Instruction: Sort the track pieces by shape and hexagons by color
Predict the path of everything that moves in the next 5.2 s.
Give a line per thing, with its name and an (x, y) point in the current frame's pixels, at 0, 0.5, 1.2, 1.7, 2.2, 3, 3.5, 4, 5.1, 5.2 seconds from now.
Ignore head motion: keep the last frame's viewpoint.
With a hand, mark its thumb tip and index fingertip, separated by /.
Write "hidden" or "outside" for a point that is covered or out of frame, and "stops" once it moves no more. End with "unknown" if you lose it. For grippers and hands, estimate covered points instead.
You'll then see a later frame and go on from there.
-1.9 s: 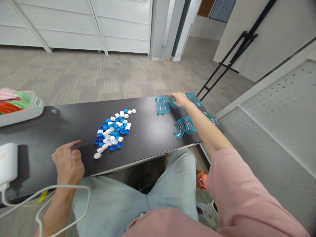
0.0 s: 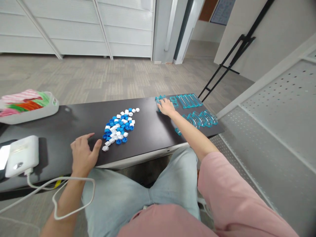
blue hexagon piece: hidden hidden hidden (119, 138) (116, 135) (131, 134) (134, 137) stops
blue hexagon piece: hidden hidden (135, 124) (135, 127) (134, 127) (140, 119) (135, 136) (135, 137) (133, 139) (133, 140)
left hand: (98, 140)/(95, 134) (115, 144)/(107, 130) (123, 136)/(118, 125) (122, 138)/(123, 136) (119, 135)/(118, 129) (130, 138)/(129, 133) (135, 141)/(132, 136) (135, 140)/(132, 137) (136, 140)/(134, 139) (136, 140)/(134, 139)
right hand: (158, 104)/(158, 102) (131, 129)/(129, 119) (135, 128)/(131, 124) (135, 128)/(132, 126) (134, 129)/(132, 125) (137, 123)/(142, 118) (134, 139)/(135, 134) (133, 140)/(135, 136) (132, 143)/(135, 141) (131, 143)/(135, 141)

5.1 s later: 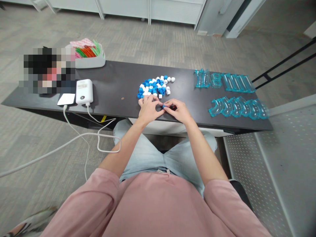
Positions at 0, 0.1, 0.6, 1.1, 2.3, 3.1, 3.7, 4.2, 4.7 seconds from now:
blue hexagon piece: (162, 107) (162, 107) (163, 104) (163, 105) (179, 101) (179, 101) (178, 102) (187, 98) (195, 94)
blue hexagon piece: (164, 105) (164, 106) (166, 103) (168, 103) (184, 100) (184, 100) (183, 101) hidden hidden
blue hexagon piece: hidden hidden hidden hidden (151, 104) (186, 107) hidden hidden hidden
left hand: (164, 109)/(162, 107) (164, 109)/(162, 107) (162, 107)/(161, 104) (163, 109)/(164, 103) (140, 99)/(139, 96) stops
right hand: (163, 108)/(165, 108) (162, 108)/(165, 108) (165, 104)/(166, 100) (167, 107)/(165, 101) (151, 106)/(151, 105) (185, 109)/(186, 108) (170, 109)/(176, 100) (176, 105)/(185, 97) (186, 97)/(193, 91)

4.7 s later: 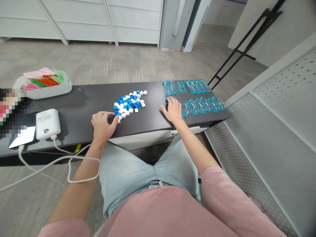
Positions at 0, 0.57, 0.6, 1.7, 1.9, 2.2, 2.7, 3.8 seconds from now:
blue hexagon piece: hidden (136, 106) (137, 106) (167, 106) (168, 105) (169, 103) (169, 103) hidden
blue hexagon piece: (114, 115) (116, 115) (116, 115) hidden hidden hidden (155, 115) (165, 104)
left hand: (117, 117)/(115, 116) (117, 117)/(117, 116) (117, 117)/(117, 116) (110, 115)/(111, 116) (110, 115)/(110, 117) (110, 114)/(111, 116) (153, 113)/(152, 117) (99, 117)/(97, 116)
right hand: (161, 105)/(165, 99) (136, 106)/(133, 105) (137, 106)/(133, 105) (166, 109)/(165, 105) (166, 109)/(166, 102) (161, 111)/(161, 106) (155, 119)/(154, 112) (162, 110)/(163, 104)

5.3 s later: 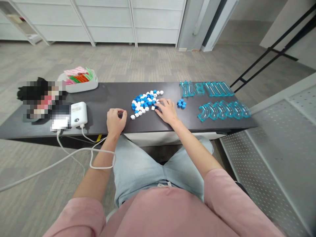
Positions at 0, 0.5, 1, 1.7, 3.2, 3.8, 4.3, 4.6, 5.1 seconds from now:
blue hexagon piece: (154, 107) (160, 109) (162, 109) (165, 109) (168, 107) (167, 107) hidden hidden hidden
blue hexagon piece: hidden hidden (133, 107) (126, 110) (160, 110) stops
blue hexagon piece: hidden hidden hidden hidden (134, 112) (132, 110) (150, 120) (151, 117) (151, 117)
left hand: (124, 112)/(123, 113) (124, 112)/(124, 113) (125, 112)/(128, 109) (129, 111)/(129, 110) (133, 112)/(137, 111) (132, 111)/(134, 109) (150, 119)/(154, 117) (141, 112)/(142, 107) (130, 114)/(134, 111)
right hand: (156, 109)/(154, 105) (159, 111)/(156, 107) (161, 110)/(157, 108) (160, 109)/(160, 107) (165, 109)/(164, 108) (163, 109)/(163, 107) (162, 110)/(160, 109) (161, 110)/(160, 110) (158, 117)/(155, 113)

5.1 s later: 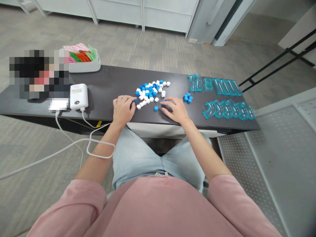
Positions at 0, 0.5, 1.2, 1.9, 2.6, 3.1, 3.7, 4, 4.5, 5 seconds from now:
blue hexagon piece: (156, 108) (156, 108) (162, 105) (164, 103) stops
blue hexagon piece: (136, 101) (133, 111) (157, 109) (160, 106) (183, 109) hidden hidden hidden hidden hidden
left hand: (134, 103)/(138, 100) (132, 116)/(136, 111) (145, 105)/(146, 99) (125, 98)/(120, 92) (126, 99)/(121, 93) stops
right hand: (162, 109)/(159, 105) (162, 110)/(160, 107) (160, 112)/(156, 108) (181, 108)/(183, 100) (181, 113)/(184, 108) (186, 106)/(191, 100) (173, 108)/(173, 99) (173, 106)/(177, 97) (182, 104)/(188, 95) (182, 101)/(185, 94)

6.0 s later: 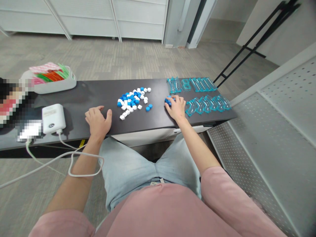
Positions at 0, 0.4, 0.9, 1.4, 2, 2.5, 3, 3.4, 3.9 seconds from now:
left hand: (108, 112)/(105, 108) (108, 112)/(105, 109) (108, 112)/(105, 109) (108, 112)/(105, 109) (108, 112)/(106, 109) (138, 113)/(137, 108) (167, 106)/(165, 101) stops

